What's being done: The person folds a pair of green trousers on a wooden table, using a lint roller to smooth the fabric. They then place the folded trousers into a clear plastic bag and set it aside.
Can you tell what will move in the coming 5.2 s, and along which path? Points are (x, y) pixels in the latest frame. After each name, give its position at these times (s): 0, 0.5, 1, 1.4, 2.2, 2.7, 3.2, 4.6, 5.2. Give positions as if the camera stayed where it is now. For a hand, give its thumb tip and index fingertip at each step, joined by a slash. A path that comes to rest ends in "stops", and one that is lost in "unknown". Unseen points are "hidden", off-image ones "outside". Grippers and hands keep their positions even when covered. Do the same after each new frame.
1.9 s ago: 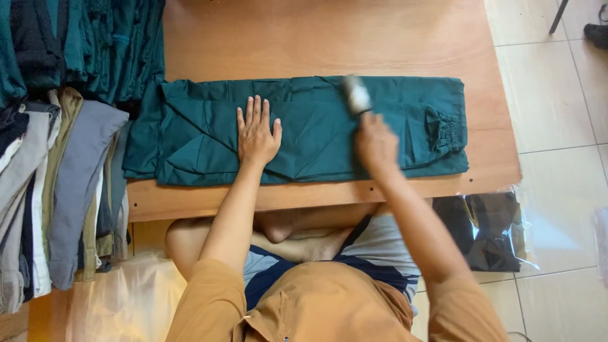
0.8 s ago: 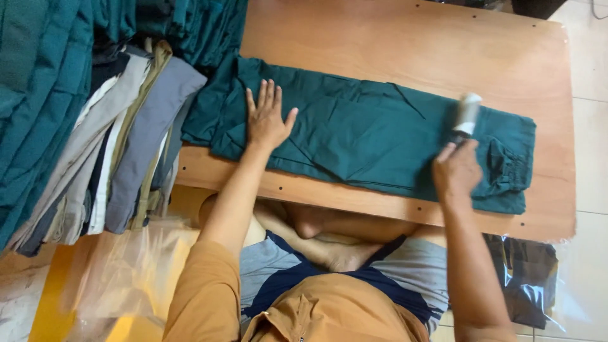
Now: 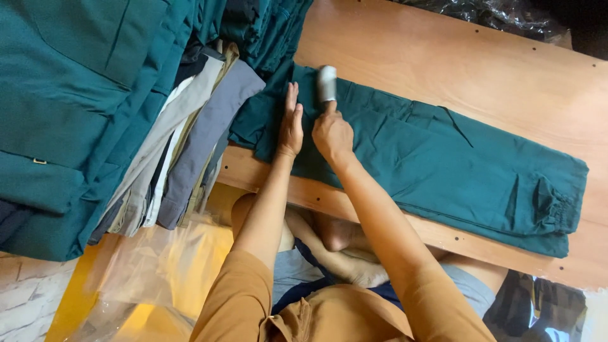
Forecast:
lint roller with grey handle: (328, 95) (310, 90) (486, 140) (372, 159) (419, 149) (441, 187) (435, 192) (550, 184) (548, 183)
left hand: (298, 106)/(291, 84) (294, 105)/(292, 85) (332, 120)/(318, 97) (328, 116)/(317, 96) (327, 111)/(316, 91) (330, 113)/(319, 93) (330, 114)/(319, 95) (401, 116)/(400, 100) (423, 113)/(416, 103)
right hand: (321, 117)/(331, 105) (307, 113)/(317, 106) (470, 157)/(490, 150) (380, 195)/(379, 176) (417, 177)/(421, 169) (439, 218)/(440, 206) (432, 217)/(437, 211) (531, 205)/(546, 200) (531, 204)/(544, 199)

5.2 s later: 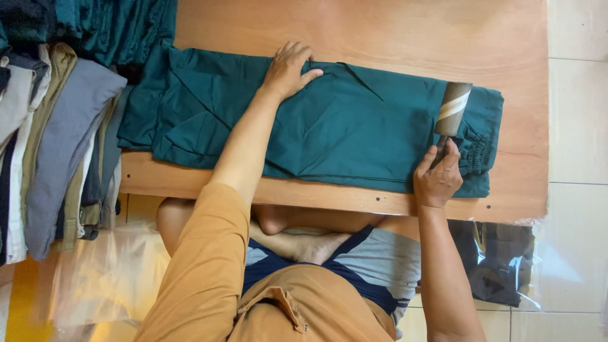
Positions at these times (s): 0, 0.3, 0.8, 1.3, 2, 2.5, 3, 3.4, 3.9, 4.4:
green trousers: (312, 121) (312, 121) (312, 121) (312, 121) (312, 121) (312, 121) (312, 121) (312, 121) (324, 119) (340, 126)
lint roller with grey handle: (449, 123) (449, 120) (447, 119) (444, 119) (248, 93) (354, 70) (488, 134) (503, 149) stops
left hand: (321, 72)/(311, 63) (323, 67)/(306, 45) (307, 148)/(300, 117) (208, 117)/(194, 91) (210, 117)/(195, 94) (212, 116)/(197, 93) (210, 115)/(197, 90) (142, 121)/(116, 111) (148, 115)/(129, 108) (211, 129)/(211, 122)
right hand: (437, 148)/(449, 140) (436, 147)/(448, 139) (434, 147)/(446, 138) (434, 146)/(444, 138) (263, 116)/(263, 109) (350, 95)/(356, 93) (473, 156)/(486, 156) (479, 165)/(488, 171) stops

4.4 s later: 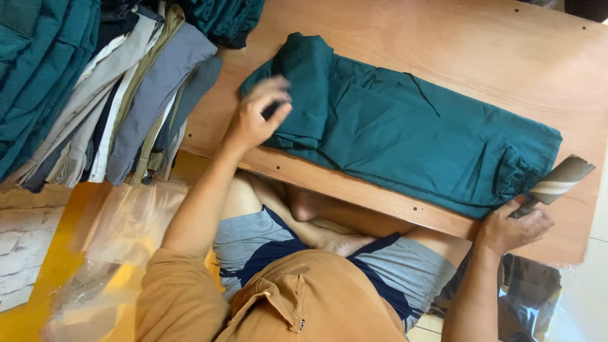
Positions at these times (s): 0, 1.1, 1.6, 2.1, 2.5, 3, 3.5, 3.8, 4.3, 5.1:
lint roller with grey handle: (552, 187) (552, 198) (465, 108) (477, 123) (504, 123) (490, 125) (485, 131) (489, 131) (473, 109) (304, 93)
left hand: (288, 107)/(288, 100) (335, 39)/(332, 41) (395, 120)/(403, 107) (299, 154)/(303, 119) (309, 130)/(305, 106) (312, 48)/(319, 36) (317, 48)/(311, 38) (332, 92)/(316, 65) (316, 138)/(297, 110) (316, 139)/(297, 112)
right hand: (525, 199)/(531, 207) (518, 202)/(519, 209) (413, 125)/(426, 135) (434, 143)/(446, 149) (453, 139)/(463, 147) (444, 142)/(455, 153) (446, 150)/(457, 159) (451, 147)/(454, 158) (460, 139)/(466, 131) (320, 107)/(322, 105)

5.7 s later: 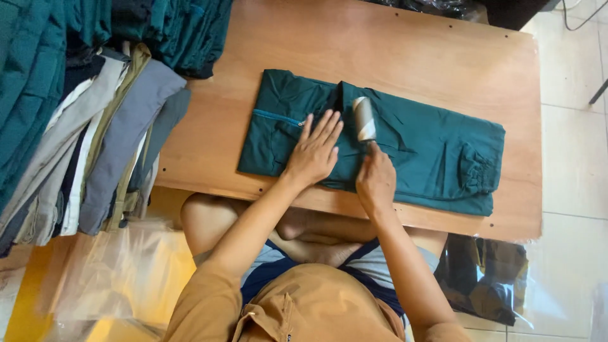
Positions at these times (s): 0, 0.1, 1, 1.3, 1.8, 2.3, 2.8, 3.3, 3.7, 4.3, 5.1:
lint roller with grey handle: (367, 130) (362, 130) (389, 165) (430, 169) (416, 149) (412, 119) (376, 163) (404, 158) (366, 151) (269, 146) (294, 95)
left hand: (338, 149)/(343, 122) (345, 142)/(350, 115) (344, 140)/(348, 114) (342, 137)/(348, 114) (341, 137)/(348, 114) (341, 136)/(347, 113) (341, 137)/(347, 114) (341, 141)/(338, 139) (265, 169)/(255, 153) (268, 179)/(264, 179) (261, 178)/(259, 188)
right hand: (368, 158)/(371, 143) (364, 157)/(367, 143) (383, 200)/(388, 184) (419, 194)/(425, 184) (405, 178)/(413, 165) (401, 145)/(408, 137) (381, 197)/(380, 182) (401, 189)/(407, 175) (376, 180)/(374, 167) (295, 163)/(290, 155) (314, 114)/(312, 107)

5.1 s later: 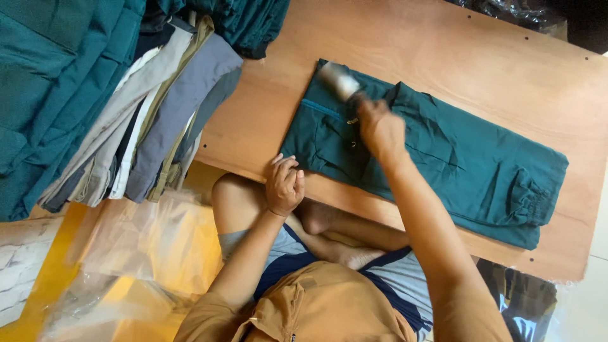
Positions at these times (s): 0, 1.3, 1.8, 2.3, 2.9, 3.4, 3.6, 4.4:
green trousers: (424, 154) (424, 154) (424, 154) (424, 154) (424, 154) (425, 149) (430, 148) (371, 127)
lint roller with grey handle: (349, 89) (311, 81) (284, 75) (275, 76) stops
left hand: (300, 171)/(296, 180) (301, 172)/(299, 174) (303, 172)/(299, 174) (308, 169)/(304, 173) (415, 194)/(416, 176) (432, 189)/(434, 170) (437, 182)/(437, 164) (341, 87)/(343, 88)
right hand: (364, 112)/(363, 104) (307, 122)/(303, 101) (273, 117)/(284, 89) (487, 192)/(506, 185) (537, 216)/(531, 237) (509, 204)/(523, 213) (520, 206)/(537, 213) (344, 172)/(339, 135)

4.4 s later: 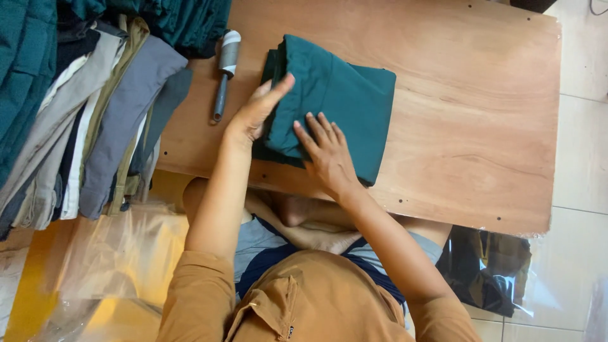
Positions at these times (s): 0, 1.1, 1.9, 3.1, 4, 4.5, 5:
green trousers: (327, 112) (321, 114) (321, 116) (358, 119) stops
lint roller with grey handle: (226, 73) (226, 73) (226, 73) (229, 63) (352, 141) (345, 113) (341, 89)
left hand: (288, 76)/(294, 76) (305, 86)/(298, 54) (277, 83)/(251, 81) (234, 85)/(228, 87) (318, 107)/(314, 86) (315, 109)/(305, 83) (314, 111)/(304, 86)
right hand: (308, 160)/(295, 124) (341, 126)/(351, 104) (371, 118)/(390, 113) (347, 154)/(355, 137) (362, 157)/(370, 157) (355, 133)/(363, 132) (350, 105)/(357, 106)

